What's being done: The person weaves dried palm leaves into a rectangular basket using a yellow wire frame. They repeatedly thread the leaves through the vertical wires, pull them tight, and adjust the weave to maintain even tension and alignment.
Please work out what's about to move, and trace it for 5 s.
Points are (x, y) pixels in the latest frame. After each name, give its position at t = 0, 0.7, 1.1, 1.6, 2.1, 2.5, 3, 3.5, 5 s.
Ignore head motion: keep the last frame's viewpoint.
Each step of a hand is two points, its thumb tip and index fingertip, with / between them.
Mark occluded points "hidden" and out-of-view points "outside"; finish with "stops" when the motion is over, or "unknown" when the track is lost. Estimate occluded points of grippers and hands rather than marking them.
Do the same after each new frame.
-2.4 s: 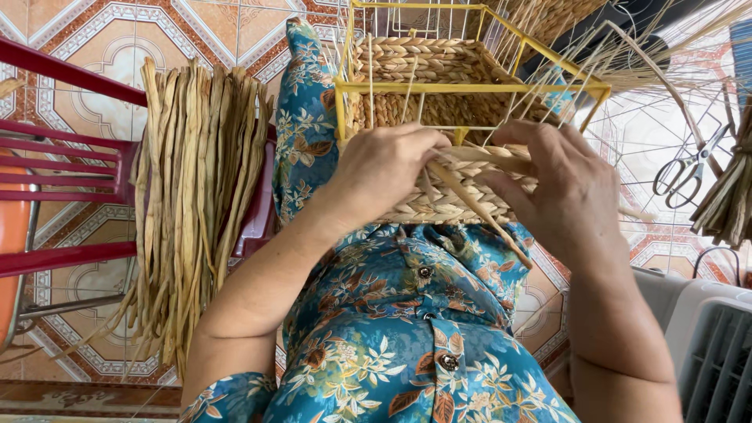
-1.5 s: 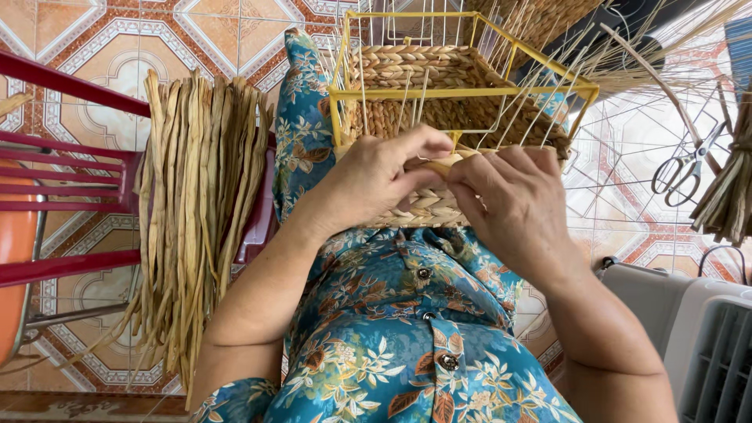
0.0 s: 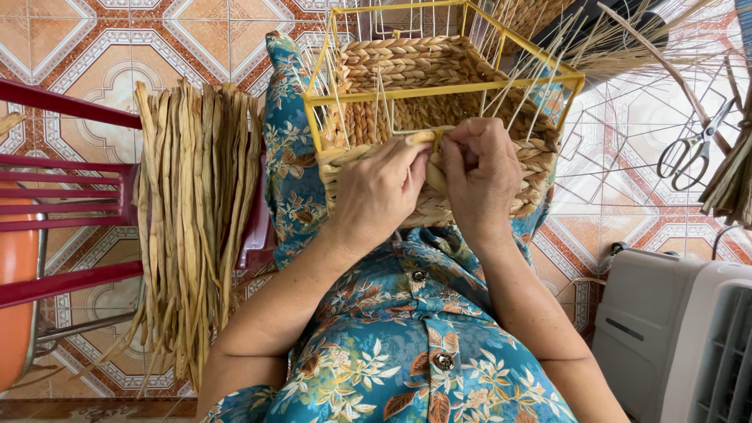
woven basket with yellow wire frame: (432, 118) (434, 116) (437, 115) (432, 119) (430, 123) (429, 124) (422, 124) (425, 126) (417, 127)
short dried palm leaf strand: (421, 137) (418, 131) (424, 134) (417, 137) (454, 147) (519, 144) (491, 165) (491, 164) hidden
dried palm leaf strand: (437, 179) (443, 186) (444, 186) (458, 220) (461, 222) (458, 222) (457, 224) (461, 233) (517, 150)
left hand: (425, 158)/(422, 149) (433, 150)/(420, 146) (421, 151)/(413, 139) (405, 179)/(425, 150) (404, 176)/(425, 149) (401, 179)/(423, 151) (397, 166)/(387, 150) (420, 171)/(431, 158) (461, 166)/(474, 142)
right hand: (447, 137)/(462, 137) (454, 144)/(478, 134) (478, 136)/(492, 136) (456, 144)/(469, 150) (462, 169)/(488, 128) (512, 154)/(527, 151) (514, 167)/(528, 165) (500, 194)/(506, 194) (505, 173)/(527, 138)

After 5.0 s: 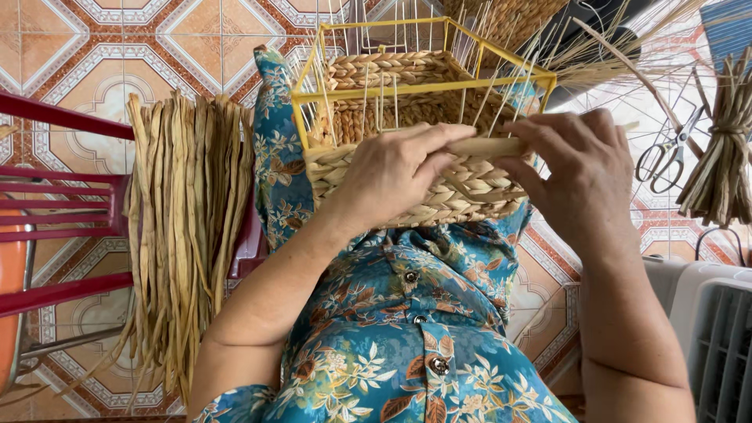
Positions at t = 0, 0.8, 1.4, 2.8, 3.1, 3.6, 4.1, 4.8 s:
short dried palm leaf strand: hidden hidden (442, 173) (516, 144) hidden hidden hidden hidden
dried palm leaf strand: (511, 146) (468, 146) (579, 163) (484, 219) stops
long dried palm leaf strand: hidden hidden hidden hidden hidden (175, 201) (157, 166) (563, 194)
left hand: (456, 160)/(469, 136) (450, 146)/(459, 140) (454, 130)/(450, 124) (326, 146)/(329, 120) (135, 172)/(129, 164) (183, 191)/(173, 194) (151, 188)/(165, 184) (432, 247)/(438, 222)
right hand: (499, 166)/(520, 132) (482, 149)/(488, 155) (495, 194)/(451, 195) (578, 150)/(589, 152) (539, 177)/(543, 184) (530, 182)/(536, 193) (549, 184)/(542, 188) (699, 233)/(678, 230)

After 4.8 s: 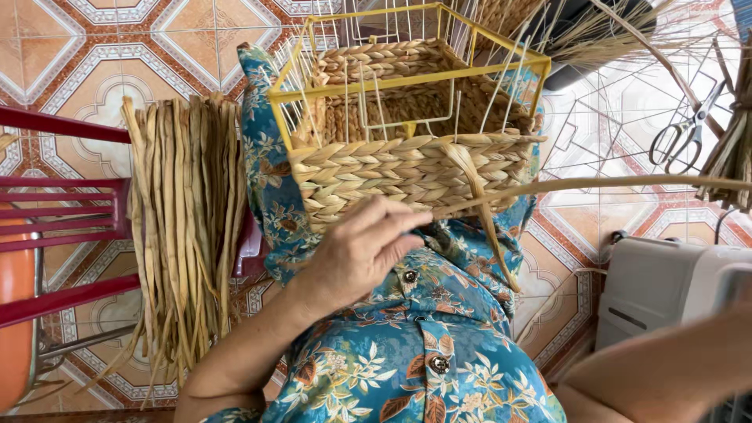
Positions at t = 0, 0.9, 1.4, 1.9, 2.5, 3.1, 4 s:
woven basket with yellow wire frame: (405, 118) (400, 116) (399, 117) (400, 116) (385, 104) (390, 104) (393, 99)
dried palm leaf strand: (486, 214) (486, 214) (486, 214) (492, 228) (491, 198) (490, 168) (509, 167)
long dried palm leaf strand: (564, 184) (494, 139) (471, 141) (511, 129) (555, 66) (562, 68) (620, 118)
left hand: (427, 243)/(432, 218) (455, 159)/(454, 148) (450, 177)/(449, 168) (461, 135)/(453, 127) (465, 119)/(464, 115) (459, 116)/(450, 116) (486, 123)/(490, 115)
right hand: (713, 221)/(690, 219) (485, 149)/(493, 133) (470, 149)/(471, 127) (474, 177)/(495, 161) (497, 137)/(508, 99) (537, 131)/(540, 96) (559, 126)/(571, 115)

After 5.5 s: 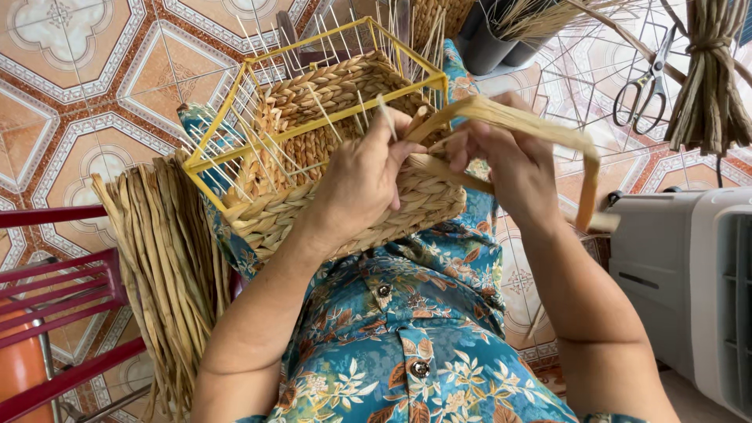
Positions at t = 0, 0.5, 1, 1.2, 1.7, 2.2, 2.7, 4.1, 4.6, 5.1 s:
dried palm leaf strand: (458, 177) (463, 138) (474, 146) (481, 146) (486, 158) (490, 169) (492, 167) (486, 165) (494, 168) (497, 164)
long dried palm leaf strand: (517, 120) (581, 123) (492, 191) (530, 210) (504, 160) (477, 107) (421, 88) (421, 81) (467, 92) (509, 78)
left hand: (408, 145)/(410, 132) (439, 150)/(440, 132) (414, 141)/(408, 115) (429, 154)/(431, 106) (432, 141)/(441, 125) (458, 163)/(441, 151) (444, 122)/(437, 120) (445, 117)/(445, 116) (451, 118)/(447, 110) (447, 148)/(458, 114)
right hand: (477, 129)/(472, 127) (454, 162)/(468, 114) (490, 140)/(505, 137) (478, 196)/(485, 177) (470, 128)/(474, 127) (467, 94)/(486, 76) (476, 97)/(462, 67) (462, 78)/(464, 67) (494, 126)/(484, 96) (524, 89)/(517, 86)

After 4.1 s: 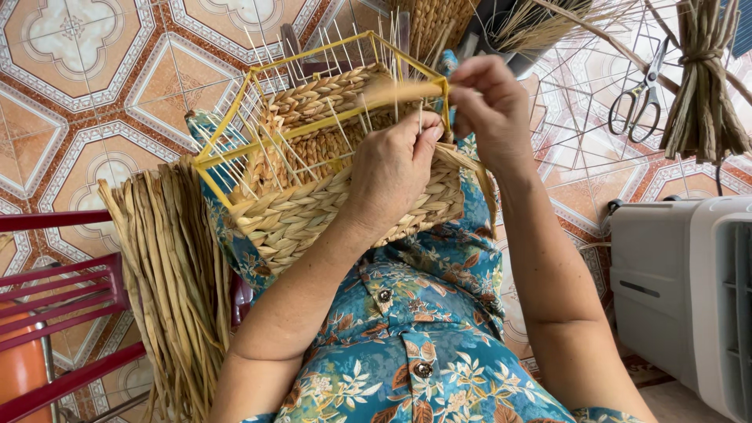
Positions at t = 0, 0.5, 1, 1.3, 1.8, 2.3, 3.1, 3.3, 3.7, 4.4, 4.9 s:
dried palm leaf strand: (479, 172) (486, 174) (489, 170) (487, 171) (472, 151) (458, 110) (466, 36) (454, 34) (452, 47) (383, 155) (276, 288)
long dried palm leaf strand: (417, 90) (461, 102) (503, 88) (567, 128) (393, 145) (410, 135) (391, 179) (418, 169) (442, 243) (453, 245) (448, 249)
left hand: (439, 125)/(439, 124) (444, 126)/(441, 118) (440, 154)/(451, 122) (460, 158)/(460, 115) (443, 135)/(445, 132) (443, 139)/(445, 137) (429, 116)/(424, 99) (442, 118)/(425, 107) (423, 130)/(411, 132) (377, 210)/(385, 190) (276, 319)/(298, 315)
right hand: (457, 88)/(458, 78) (487, 134)/(477, 105) (517, 99)/(510, 96) (578, 115)/(580, 116) (455, 157)/(462, 136) (457, 113)/(463, 106) (442, 147)/(464, 81) (442, 142)/(449, 91) (450, 145)/(464, 118) (448, 140)/(460, 120) (459, 157)/(448, 130)

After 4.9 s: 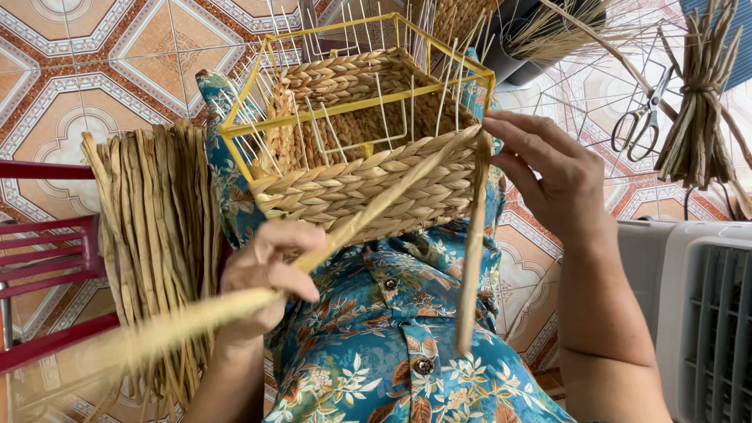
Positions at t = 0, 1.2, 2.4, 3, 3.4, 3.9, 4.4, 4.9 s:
woven basket with yellow wire frame: (364, 129) (359, 130) (356, 134) (355, 138) (350, 139) (352, 137) (369, 133) (356, 134)
dried palm leaf strand: (300, 264) (339, 286) (378, 212) (296, 187) (283, 196) (264, 194) (382, 154) (260, 252)
long dried palm leaf strand: (472, 241) (356, 161) hidden (386, 184) (398, 167) (412, 145) (389, 132) (440, 112)
left hand: (300, 295)/(320, 294) (385, 170)/(391, 153) (449, 143)/(456, 111) (360, 177)/(351, 171) (389, 181)/(404, 143) (388, 149)/(393, 152) (350, 155)/(346, 136) (427, 135)/(422, 122)
right hand: (493, 150)/(489, 121) (466, 117)/(469, 115) (452, 114)/(449, 109) (440, 122)/(447, 115) (461, 111)/(464, 92) (421, 140)/(421, 134) (422, 137)/(425, 128) (437, 124)/(441, 119)

